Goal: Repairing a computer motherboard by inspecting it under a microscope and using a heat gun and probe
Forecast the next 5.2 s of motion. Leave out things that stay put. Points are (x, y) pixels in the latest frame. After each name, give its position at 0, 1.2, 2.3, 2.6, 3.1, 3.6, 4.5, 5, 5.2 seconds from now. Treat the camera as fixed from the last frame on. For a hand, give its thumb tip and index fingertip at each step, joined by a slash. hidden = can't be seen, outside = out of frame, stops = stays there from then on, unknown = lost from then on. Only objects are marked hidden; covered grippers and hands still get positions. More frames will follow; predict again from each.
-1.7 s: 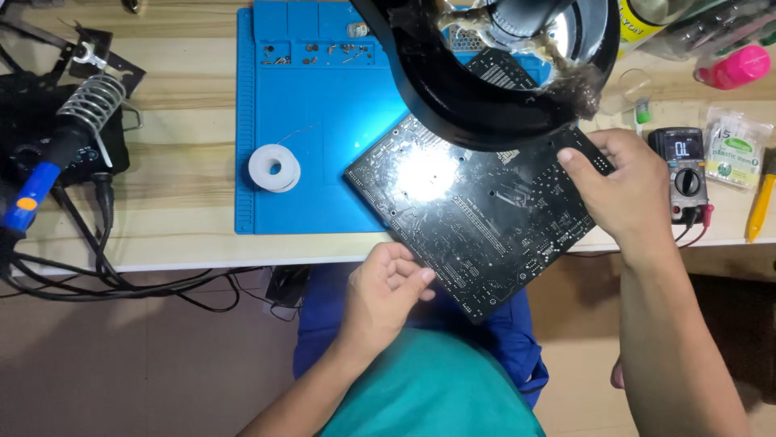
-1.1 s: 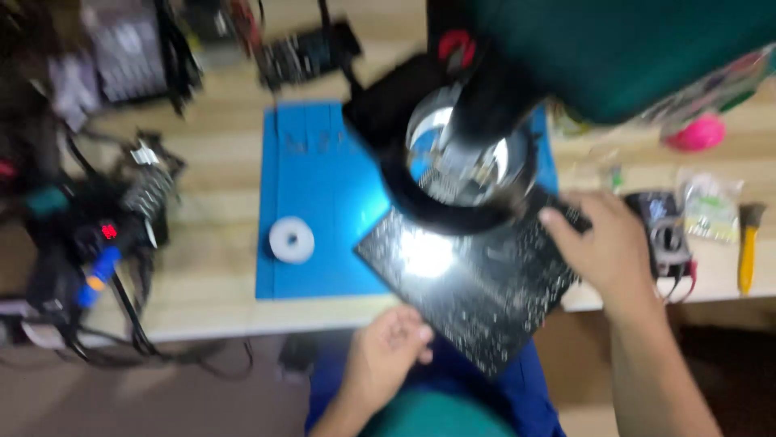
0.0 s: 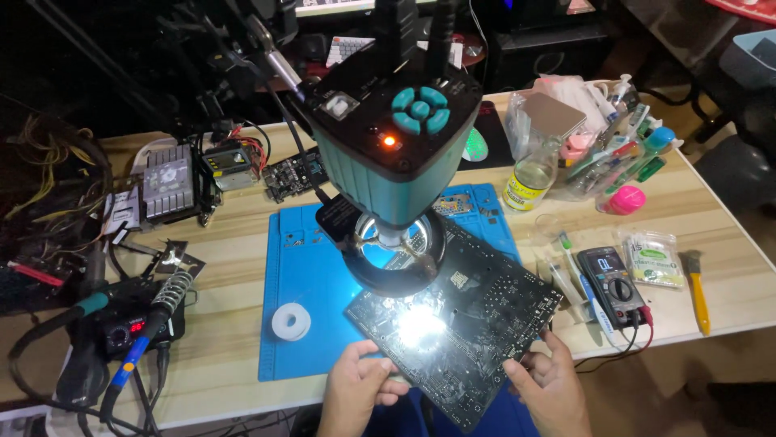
black motherboard: (455, 318) (455, 316) (455, 307) (454, 305) (454, 306) (452, 304) (452, 306) (456, 294) (448, 294)
left hand: (388, 359)/(380, 348) (388, 357)/(377, 349) (390, 347)/(382, 336) (389, 344)/(381, 333) (391, 345)/(382, 333) (387, 341)/(379, 328) (387, 343)/(380, 330) (385, 353)/(378, 339) (382, 369)/(377, 352)
right hand: (511, 362)/(540, 330) (501, 367)/(537, 327) (503, 349)/(528, 312) (502, 347)/(522, 309) (504, 345)/(525, 309) (501, 342)/(520, 309) (499, 345)/(520, 311) (507, 342)/(527, 297) (506, 330)/(518, 279)

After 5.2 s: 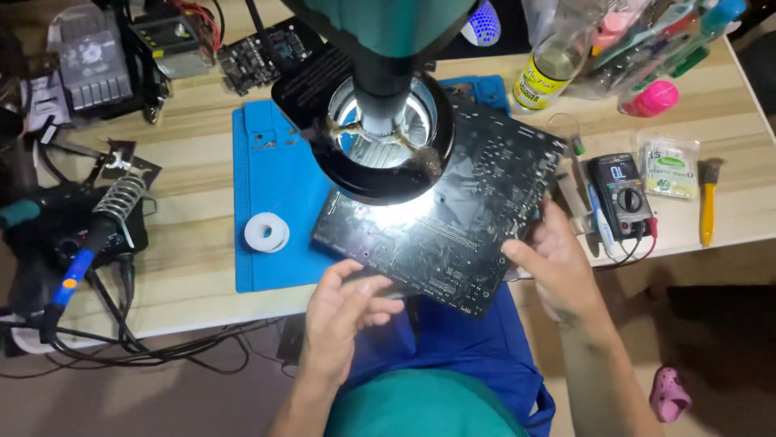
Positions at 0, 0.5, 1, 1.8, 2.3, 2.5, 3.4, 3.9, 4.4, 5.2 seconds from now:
black motherboard: (443, 204) (418, 185) (424, 170) (403, 177) (403, 165) (409, 165) (423, 174) (422, 172) (422, 166) (422, 165)
left hand: (367, 284)/(361, 265) (368, 280)/(361, 255) (396, 308)/(390, 270) (334, 235)/(306, 198) (333, 234)/(318, 203) (334, 227)/(318, 197) (339, 214)/(331, 178) (338, 210)/(329, 176) stops
right hand: (505, 244)/(524, 187) (492, 199)/(494, 149) (501, 174)/(496, 124) (483, 169)/(469, 110) (477, 159)/(489, 114) (481, 155)/(492, 118) (488, 150)/(496, 127) (485, 148)/(495, 126) (485, 142)/(481, 125) (483, 141)/(492, 118)

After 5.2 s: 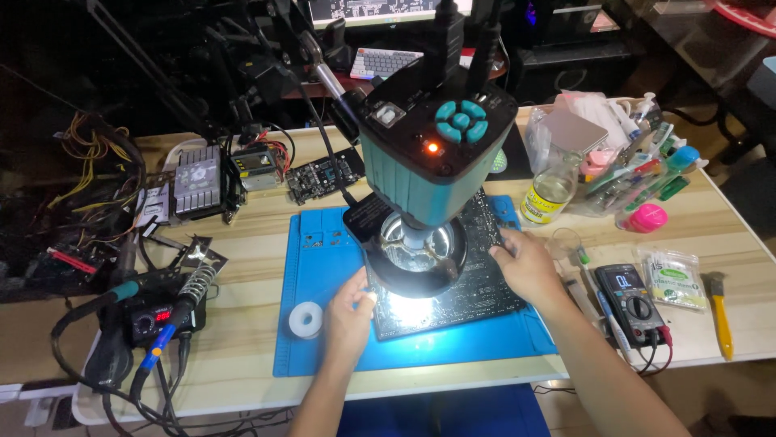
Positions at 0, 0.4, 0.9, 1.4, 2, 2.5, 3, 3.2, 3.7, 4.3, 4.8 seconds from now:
flux syringe: hidden hidden (588, 304) (588, 304) (588, 306) (472, 345) (447, 342) (446, 344) (439, 352) (428, 346) (431, 351)
left hand: (367, 298)/(363, 268) (367, 298)/(363, 269) (371, 296)/(371, 304) (375, 310)/(364, 290) (417, 357)/(424, 343) (469, 388)/(466, 338) (443, 371)/(445, 336) (440, 372)/(445, 339) (437, 375)/(435, 329) (432, 367)/(416, 335) (433, 372)/(418, 330)
right hand: (494, 247)/(501, 229) (502, 269)/(507, 241) (560, 375)/(553, 360) (589, 331)/(593, 316) (590, 329)/(600, 322) (487, 368)/(490, 355) (460, 366)/(457, 347) (464, 370)/(454, 354) (448, 389)/(439, 364) (445, 373)/(432, 347) (446, 378)/(433, 352)

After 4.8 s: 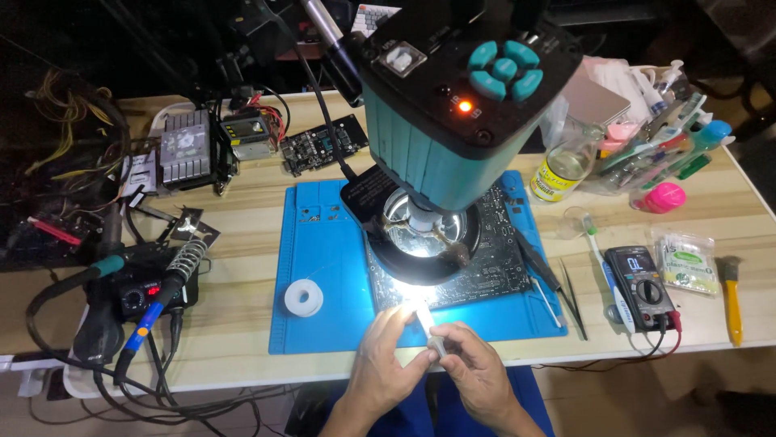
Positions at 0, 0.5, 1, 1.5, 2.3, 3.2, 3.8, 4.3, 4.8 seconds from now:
flux syringe: (430, 330) (430, 330) (430, 329) (430, 328) (429, 327) (448, 327) (613, 296) (593, 286) (593, 286)
black hot air gun: (98, 328) (98, 328) (98, 328) (98, 328) (98, 328) (98, 328) (98, 328) (90, 309) (35, 289)
left hand: (432, 351)/(417, 309) (433, 351)/(417, 305) (433, 350)/(417, 312) (433, 351)/(417, 311) (434, 351)/(417, 313) (432, 350)/(423, 309) outside (106, 326)/(94, 333) (70, 323)/(45, 334)
right hand: (446, 359)/(433, 331) (446, 357)/(432, 331) (445, 357)/(431, 331) (445, 356)/(432, 331) (444, 356)/(433, 331) (461, 372)/(450, 339) (612, 312)/(617, 285) (608, 318)/(621, 299) (501, 367)/(499, 343)

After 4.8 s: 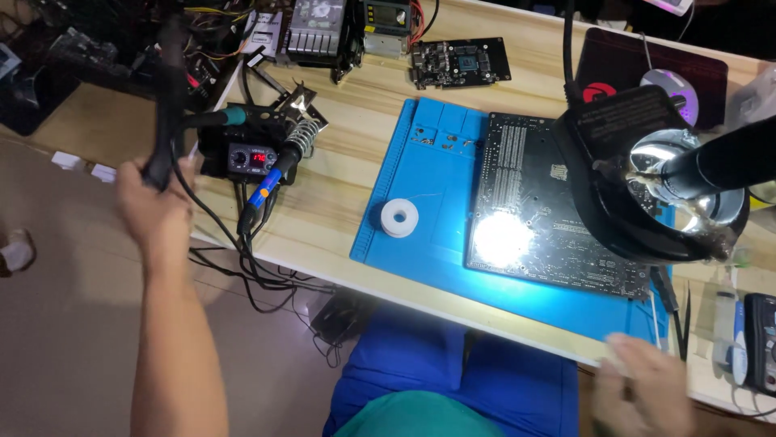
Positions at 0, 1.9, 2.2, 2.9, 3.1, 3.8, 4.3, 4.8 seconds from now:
black hot air gun: (167, 115) (137, 336) (174, 329) (353, 293) (397, 314) (444, 268) (444, 262) (448, 259)
blue soldering iron: (270, 181) (270, 181) (268, 176) (616, 304) (609, 300) stops
left hand: (188, 161)/(165, 164) (122, 429)/(125, 415) unknown
right hand: (602, 365)/(612, 342) (288, 199)/(288, 169) (289, 167)/(276, 143) (583, 283)/(590, 272) (580, 278)/(586, 268) (573, 280)/(578, 271) stops

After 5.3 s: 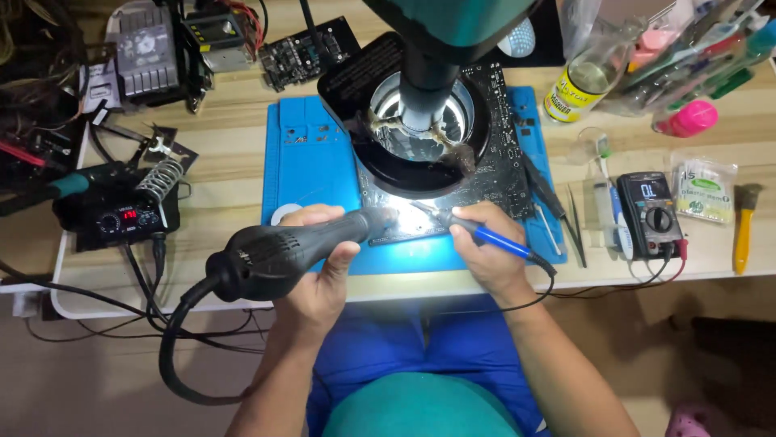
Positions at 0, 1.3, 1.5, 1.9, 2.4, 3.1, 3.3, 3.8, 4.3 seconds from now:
black hot air gun: (291, 252) (315, 249) (316, 248) (322, 243) (324, 240) (320, 238) stops
left hand: (350, 247)/(326, 216) (369, 241)/(339, 213) (369, 239)/(339, 213) (373, 238)/(343, 211) (374, 236)/(348, 208) stops

